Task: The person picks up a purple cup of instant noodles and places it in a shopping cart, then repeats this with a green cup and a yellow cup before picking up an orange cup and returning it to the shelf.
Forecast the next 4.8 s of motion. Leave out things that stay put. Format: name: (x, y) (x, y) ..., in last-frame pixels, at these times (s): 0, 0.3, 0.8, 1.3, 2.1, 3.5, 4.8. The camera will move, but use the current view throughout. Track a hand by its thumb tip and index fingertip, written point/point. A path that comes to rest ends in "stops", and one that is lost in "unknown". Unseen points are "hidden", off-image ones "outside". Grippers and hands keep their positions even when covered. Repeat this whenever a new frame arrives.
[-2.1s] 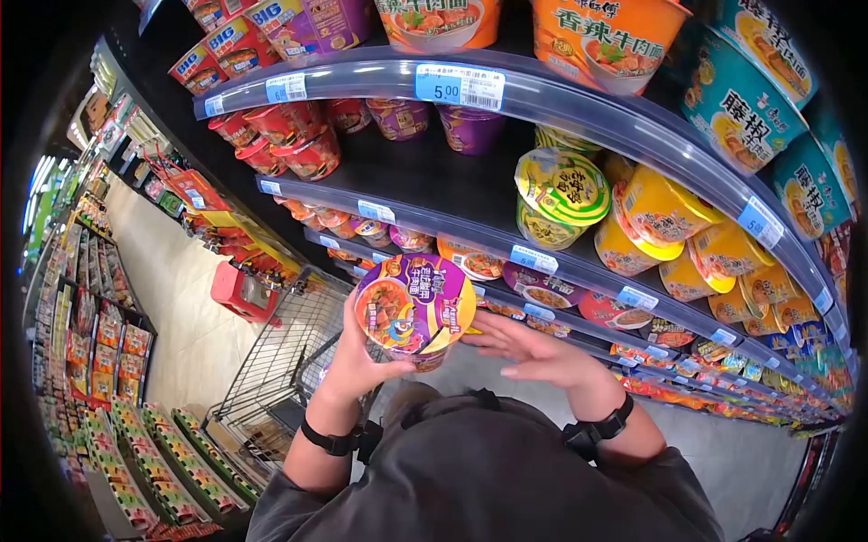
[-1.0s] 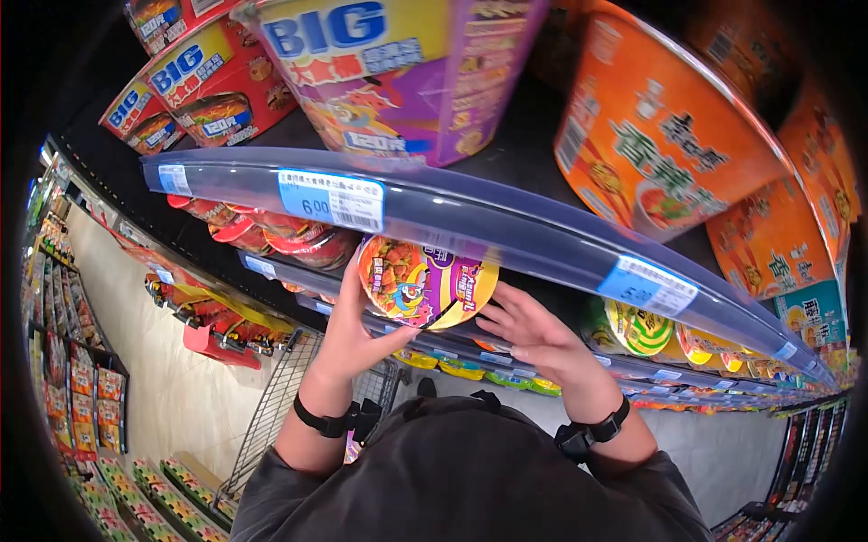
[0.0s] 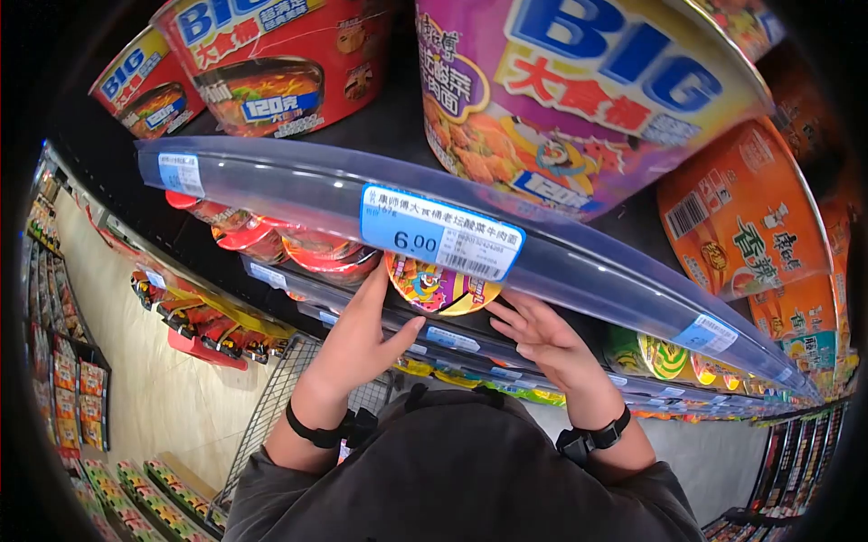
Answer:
left hand: (418, 323)/(393, 252) (419, 351)/(391, 285) (476, 461)/(459, 416) (488, 538)/(483, 516) outside outside (328, 496)/(328, 493)
right hand: (520, 354)/(503, 291) (552, 385)/(526, 332) (602, 454)/(578, 431) (599, 486)/(577, 474) outside outside (339, 490)/(340, 490)

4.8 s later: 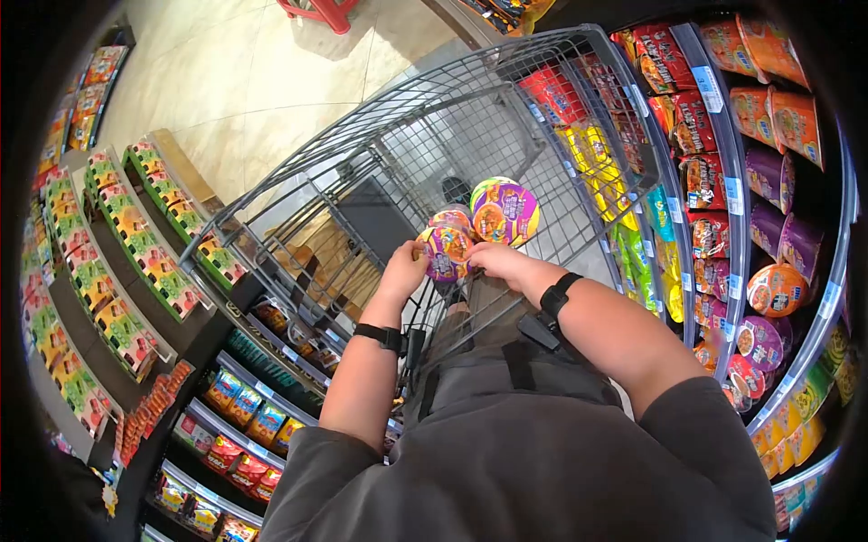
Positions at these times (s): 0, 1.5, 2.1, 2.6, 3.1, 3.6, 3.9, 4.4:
purple instant noodle cup: (445, 252) outside outside (733, 496) (757, 455) (789, 437) (814, 427) (837, 374)
left hand: (425, 257)/(420, 249) outside outside (718, 523)/(768, 453) (741, 488)/(785, 430) (777, 462)/(801, 420) (804, 455)/(831, 403) unknown
right hand: (466, 263)/(459, 259) outside outside (725, 507)/(743, 482) (729, 474)/(755, 441) (752, 469)/(782, 434) (770, 466)/(803, 430) (799, 433)/(827, 392)

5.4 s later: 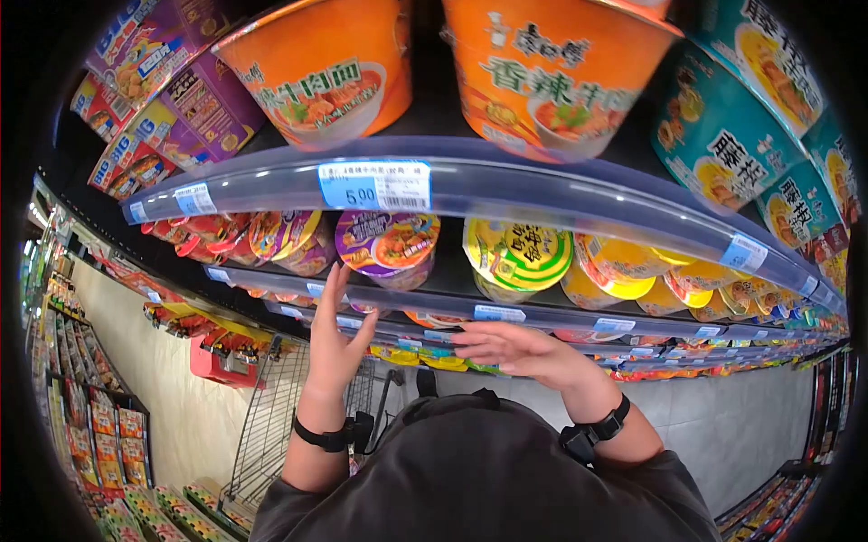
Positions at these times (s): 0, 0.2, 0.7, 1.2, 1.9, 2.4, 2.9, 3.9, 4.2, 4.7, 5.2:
purple instant noodle cup: (328, 441) (328, 441) (328, 441) (328, 441) (328, 441) (328, 441) (328, 441) (328, 442) (325, 443) (329, 445) (288, 468)
left hand: (374, 315)/(335, 264) (372, 358)/(346, 315) (380, 422)/(366, 391) (303, 488)/(285, 468) outside outside (252, 539)/(236, 526) (323, 453)/(324, 449) (315, 456)/(317, 449) (317, 458)/(321, 452) (280, 484)/(275, 470)
right hand: (502, 372)/(465, 324) (532, 394)/(497, 364) unknown

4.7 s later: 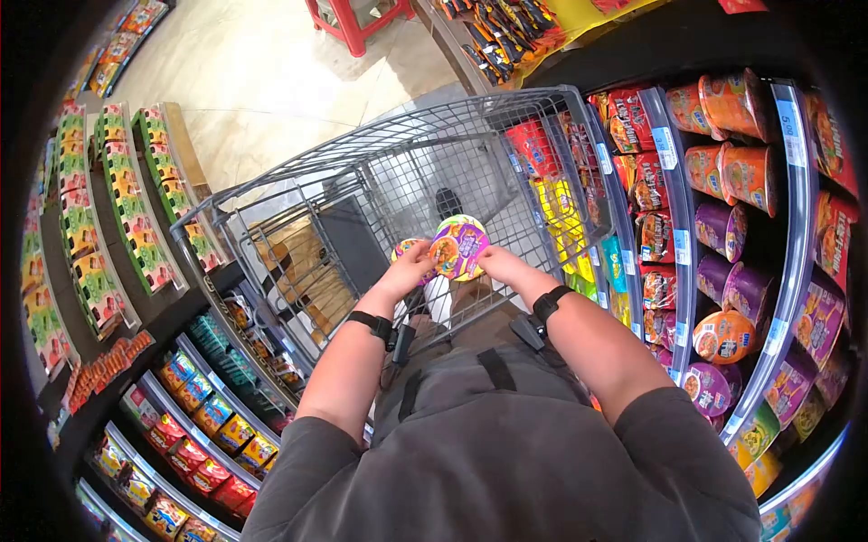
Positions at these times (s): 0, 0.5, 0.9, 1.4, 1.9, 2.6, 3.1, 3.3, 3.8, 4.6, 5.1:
purple instant noodle cup: (461, 252) (434, 286) (395, 459) outside (648, 527) (683, 514) (721, 516) (761, 506) hidden hidden (844, 365)
left hand: (438, 260)/(435, 245) (390, 298)/(389, 258) (361, 481)/(337, 435) (454, 541)/(451, 530) (604, 531)/(666, 503) (655, 520)/(703, 483) (687, 523)/(742, 471) (728, 513)/(788, 465) unknown
right hand: (475, 263)/(474, 267) (462, 298)/(455, 299) (476, 441)/(465, 448) (566, 536)/(550, 537) (656, 527)/(652, 524) (681, 518)/(683, 510) (707, 529)/(723, 508) (731, 524)/(763, 488) (778, 488)/(817, 439) (804, 441)/(835, 396) (799, 451)/(828, 402)

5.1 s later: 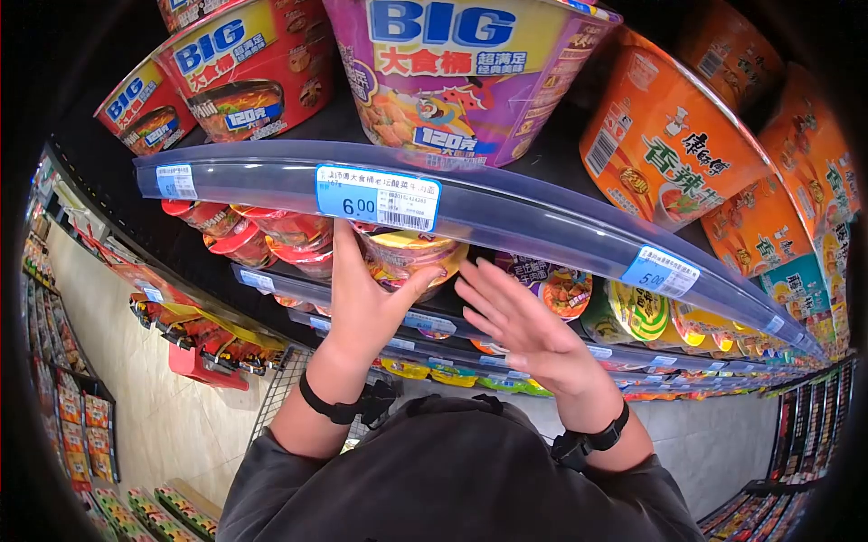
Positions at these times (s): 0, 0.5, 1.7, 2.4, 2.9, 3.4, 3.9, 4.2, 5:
left hand: (435, 271)/(356, 204) (403, 329)/(353, 271) outside outside outside outside (310, 532)/(299, 521) (339, 498)/(337, 493) (340, 486)/(338, 483)
right hand: (508, 363)/(482, 264) (581, 414)/(539, 372) (603, 517)/(573, 512) outside outside outside (321, 492)/(321, 493) (349, 488)/(352, 488) (352, 487)/(357, 485)

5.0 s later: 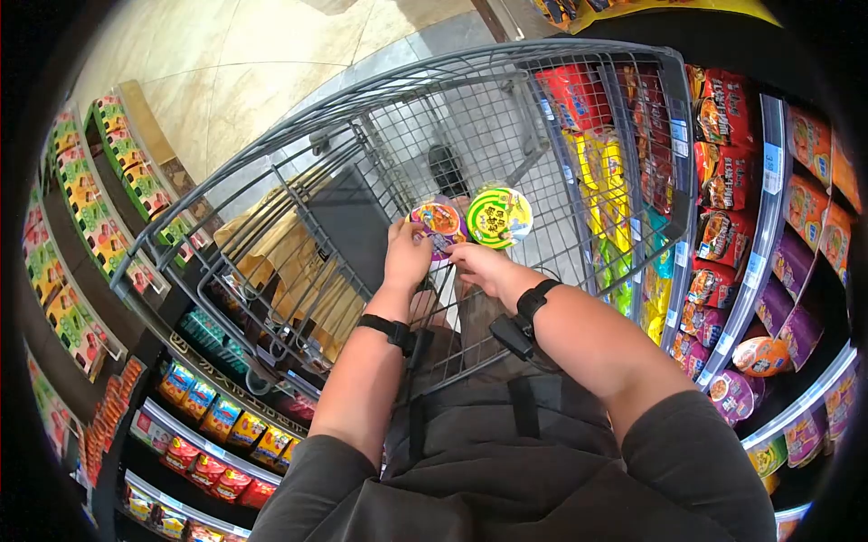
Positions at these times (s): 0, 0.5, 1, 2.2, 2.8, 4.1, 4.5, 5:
purple instant noodle cup: (438, 228) (431, 213) (427, 267) outside outside (728, 490) (770, 487) (802, 455)
left hand: (424, 237)/(419, 226) (420, 226)/(418, 212) (390, 293)/(386, 269) outside outside (693, 534)/(736, 522) (738, 530)/(774, 511) unknown
right hand: (449, 258)/(445, 251) (448, 243)/(439, 230) (456, 317)/(436, 303) outside outside (694, 527)/(722, 503) (720, 533)/(750, 511) (756, 518)/(786, 488)

